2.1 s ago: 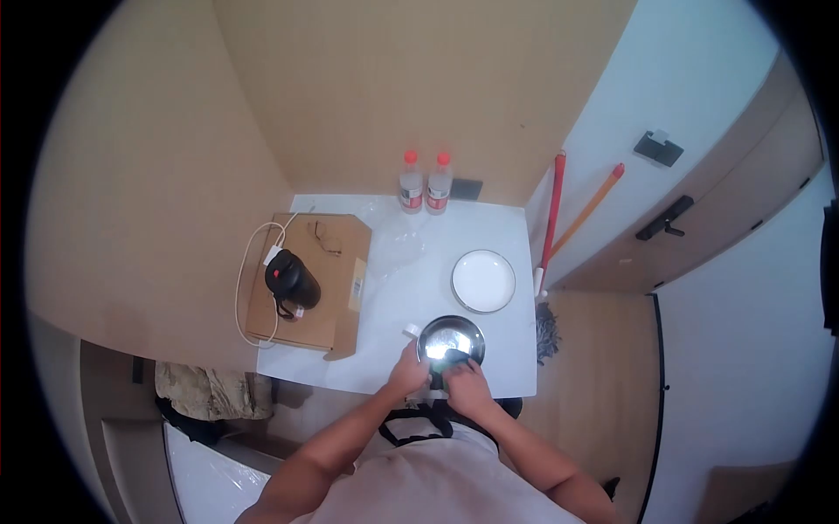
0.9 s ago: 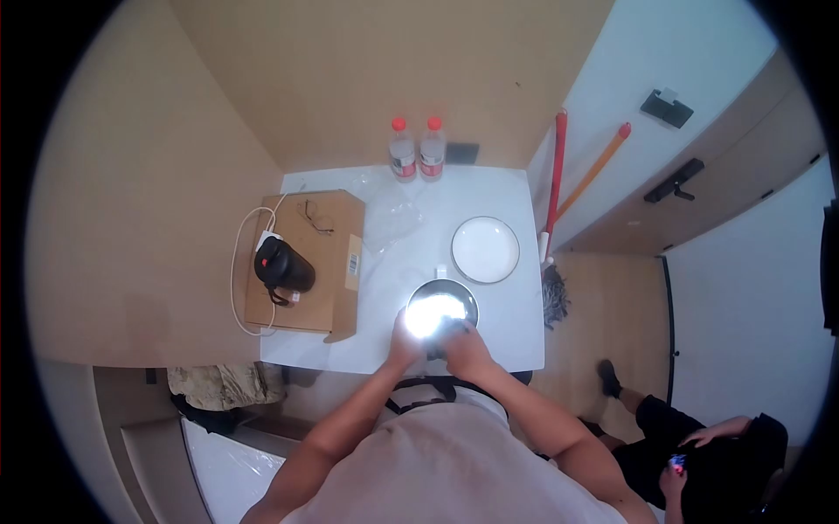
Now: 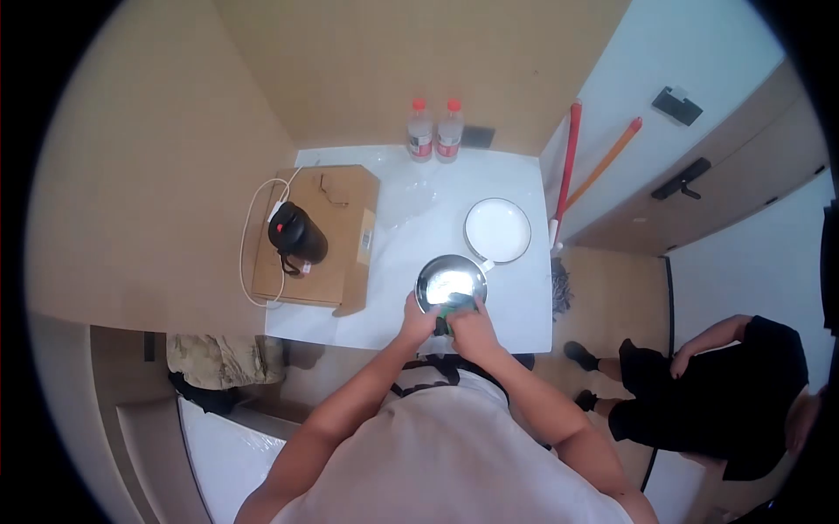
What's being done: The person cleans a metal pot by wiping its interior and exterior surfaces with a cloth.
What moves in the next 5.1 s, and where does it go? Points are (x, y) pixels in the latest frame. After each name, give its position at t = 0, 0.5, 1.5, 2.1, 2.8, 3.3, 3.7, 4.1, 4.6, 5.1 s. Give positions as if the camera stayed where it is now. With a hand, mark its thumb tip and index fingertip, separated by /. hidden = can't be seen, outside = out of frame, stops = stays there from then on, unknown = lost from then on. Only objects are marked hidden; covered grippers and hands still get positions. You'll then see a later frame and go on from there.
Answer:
left hand: (436, 301)/(418, 281) (423, 299)/(410, 279) (423, 281)/(428, 265) (436, 311)/(430, 314) (431, 315)/(428, 325) (428, 312)/(426, 322) (428, 312)/(426, 323) (430, 312)/(429, 321) (471, 350)/(478, 342) (447, 343)/(457, 345)
right hand: (460, 333)/(452, 328) (467, 339)/(459, 332) (473, 326)/(467, 321) (454, 320)/(449, 303) (448, 327)/(448, 324) (444, 297)/(440, 293) (523, 280)/(508, 280) (464, 311)/(461, 308) (318, 387)/(306, 377) (324, 420)/(314, 415)

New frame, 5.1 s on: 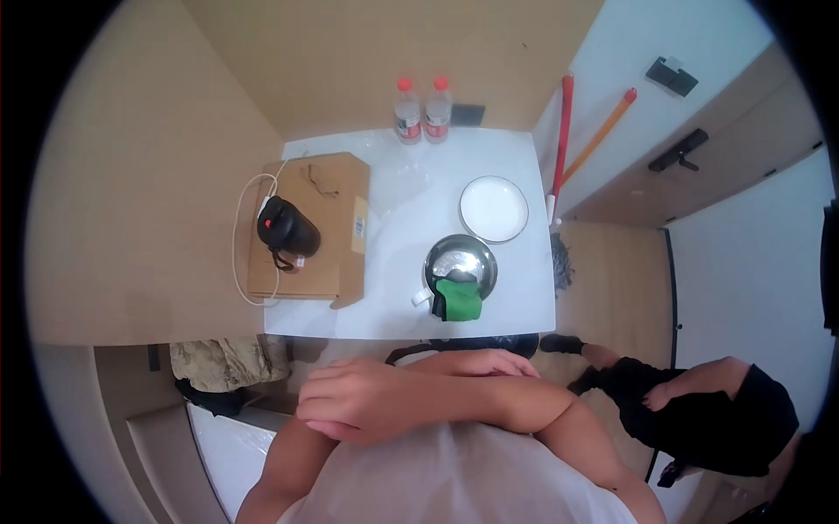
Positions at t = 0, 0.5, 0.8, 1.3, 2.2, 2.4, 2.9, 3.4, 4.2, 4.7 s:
white metal pot with handle: (460, 270) (459, 271) (454, 271) (450, 278) (456, 284) (456, 286) (457, 286) (459, 289) (464, 285) (469, 286)
green and gray cloth: (458, 297) (451, 290) (455, 294) (453, 298) (449, 281) (439, 291) (443, 283) (472, 296) (451, 292) (464, 278)
left hand: (447, 330)/(458, 332) (430, 298)/(426, 295) (426, 292)/(421, 303) (408, 275)/(410, 296) (414, 284)/(419, 305) (412, 284)/(417, 303) (414, 286)/(418, 306) (415, 285)/(419, 305) (418, 280)/(422, 302) (426, 284)/(427, 305)
right hand: (323, 422)/(313, 418) (441, 324)/(442, 296) (465, 311)/(457, 303) (462, 321)/(459, 315) (427, 326)/(448, 273) (435, 341)/(437, 298) (431, 335)/(442, 280) (475, 337)/(473, 317) (449, 334)/(446, 309) (458, 334)/(462, 277)

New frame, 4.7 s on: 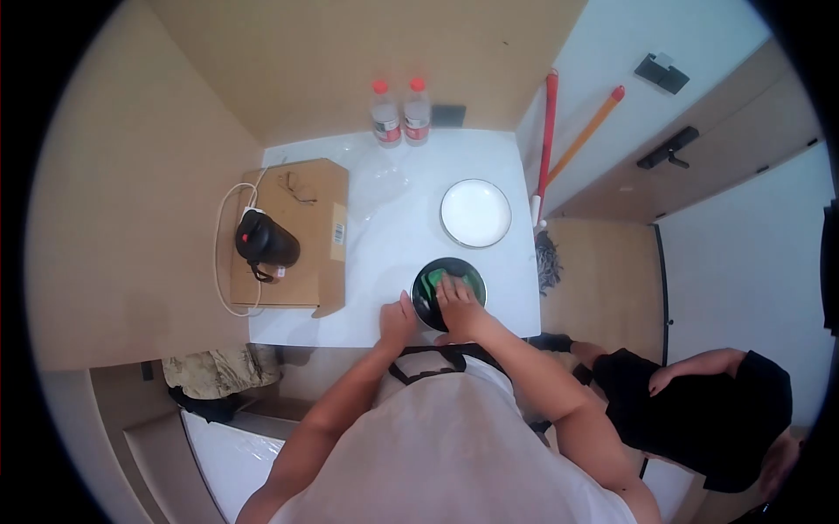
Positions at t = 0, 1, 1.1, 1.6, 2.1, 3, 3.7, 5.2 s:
white metal pot with handle: (450, 293) (444, 292) (444, 291) (441, 291) (427, 278) (423, 290) (429, 270) (424, 274)
green and gray cloth: (444, 286) (438, 286) (433, 285) (441, 308) (433, 300) (426, 268) (415, 281) (444, 254)
left hand: (407, 293)/(408, 313) (403, 287)/(404, 308) (406, 287)/(405, 307) (399, 282)/(400, 303) (387, 290)/(408, 308) (391, 303)/(397, 315) (394, 293)/(405, 304) (388, 296)/(393, 311)
right hand: (440, 342)/(442, 285) (455, 325)/(444, 281) (442, 333)/(434, 287) (465, 328)/(454, 322) (444, 328)/(435, 309) (433, 292)/(433, 260) (415, 316)/(403, 290) (440, 292)/(435, 259)

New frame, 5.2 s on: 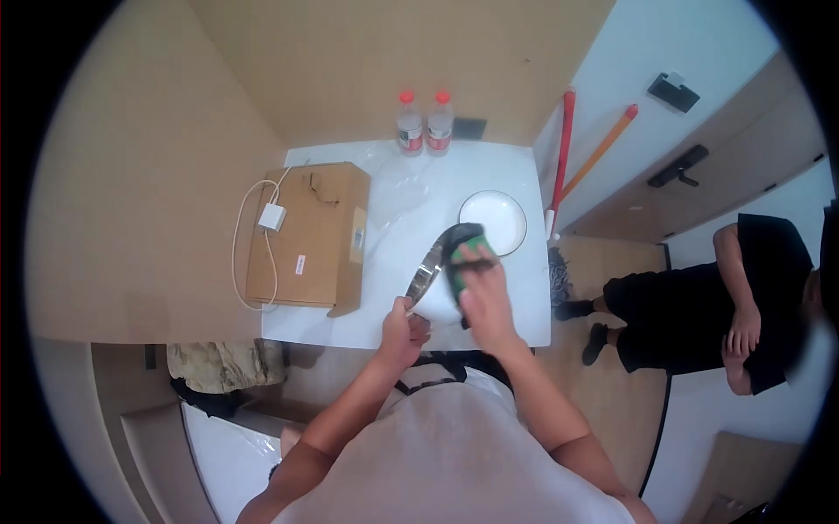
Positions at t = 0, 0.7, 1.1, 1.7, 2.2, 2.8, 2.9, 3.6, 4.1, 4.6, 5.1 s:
white metal pot with handle: (443, 278) (451, 306) (447, 302) (435, 304) (459, 330) (458, 316) (451, 297) (440, 289) (455, 319) (445, 273) (429, 277)
green and gray cloth: (467, 257) (455, 260) (467, 255) (444, 277) (460, 289) (465, 281) (468, 270) (465, 271) (458, 285) (483, 302) (433, 266)
left hand: (408, 297)/(412, 311) (404, 313)/(414, 320) (409, 311)/(413, 319) (407, 315)/(412, 326) (414, 328)/(407, 347) (413, 301)/(411, 320) (408, 293)/(407, 315) (413, 300)/(417, 313) (410, 312)/(409, 330) (405, 297)/(410, 314) (419, 304)/(421, 323)
right hand: (461, 293)/(458, 261) (482, 261)/(462, 256) (480, 266)/(468, 250) (453, 282)/(447, 261) (479, 278)/(454, 277) (486, 276)/(471, 282) (480, 274)/(472, 274) (474, 271)/(463, 262) (474, 259)/(445, 269) (490, 272)/(468, 261) (432, 312)/(420, 276)

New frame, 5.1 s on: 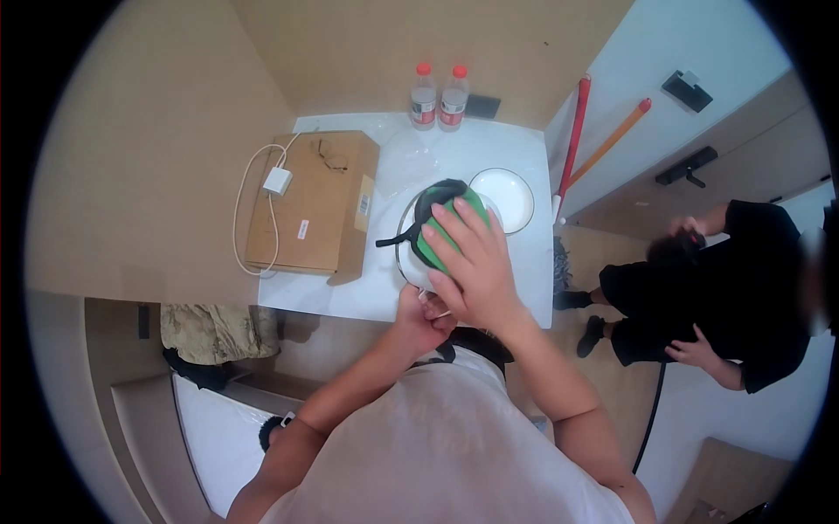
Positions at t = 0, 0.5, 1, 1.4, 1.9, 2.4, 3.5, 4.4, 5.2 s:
white metal pot with handle: (437, 242) (423, 237) (424, 232) (418, 218) (436, 219) (424, 218) (443, 236) (425, 209) (462, 229)
green and gray cloth: (446, 221) (440, 221) (473, 220) (484, 264) (511, 237) (491, 241) (492, 256) (476, 219) (504, 221)
left hand: (425, 269)/(426, 289) (419, 267)/(422, 287) (429, 270)/(428, 292) (418, 259)/(423, 268) (421, 252)/(421, 276) (408, 248)/(412, 271) (419, 264)/(418, 285) (419, 243)/(428, 265) (424, 255)/(432, 269)
right hand: (441, 270)/(432, 231) (437, 269)/(434, 225) (459, 267)/(467, 212) (489, 258)/(482, 240) (524, 235)/(513, 228) (504, 243)/(493, 227) (498, 241)/(490, 236) (465, 262)/(463, 233) (507, 223)/(493, 214)

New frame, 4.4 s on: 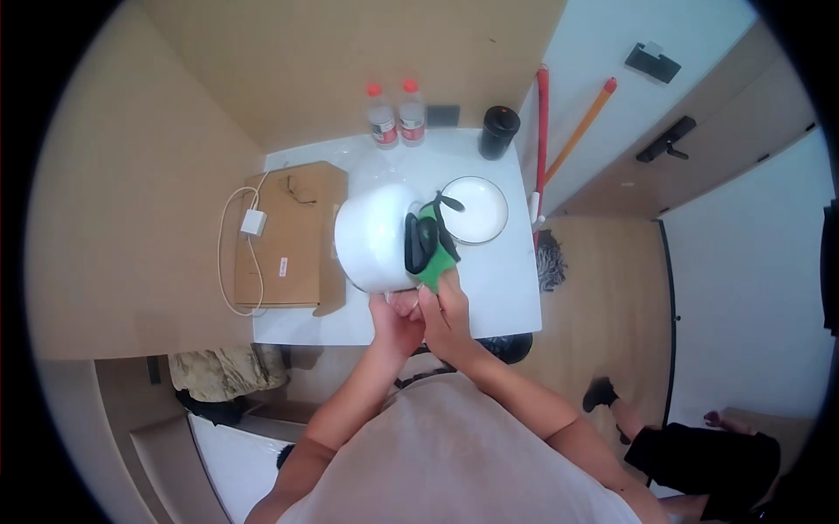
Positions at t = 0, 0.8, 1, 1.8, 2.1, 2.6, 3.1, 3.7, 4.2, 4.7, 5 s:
white metal pot with handle: (384, 238) (428, 249) (431, 256) (441, 274) (441, 273) (443, 272) (439, 269) (437, 262) stops
green and gray cloth: (430, 244) (468, 236) (474, 269) (435, 293) (440, 293) (438, 293) (432, 289) (434, 281) stops
left hand: (384, 271)/(394, 293) (395, 281)/(403, 293) (397, 278)/(406, 297) (415, 291)/(415, 299) (414, 291)/(414, 300) (415, 286)/(414, 297) (410, 278)/(402, 282) (496, 409)/(487, 402) (404, 266)/(399, 267) (416, 266)/(399, 289) (424, 264)/(401, 287)
right hand: (424, 289)/(419, 260) (471, 237)/(458, 229) (490, 251)/(469, 247) (427, 322)/(435, 300) (456, 318)/(449, 311) (443, 313)/(448, 311) (424, 310)/(429, 309) (426, 303)/(427, 301) (425, 298)/(430, 297) (424, 304)/(430, 295) (420, 303)/(429, 294)

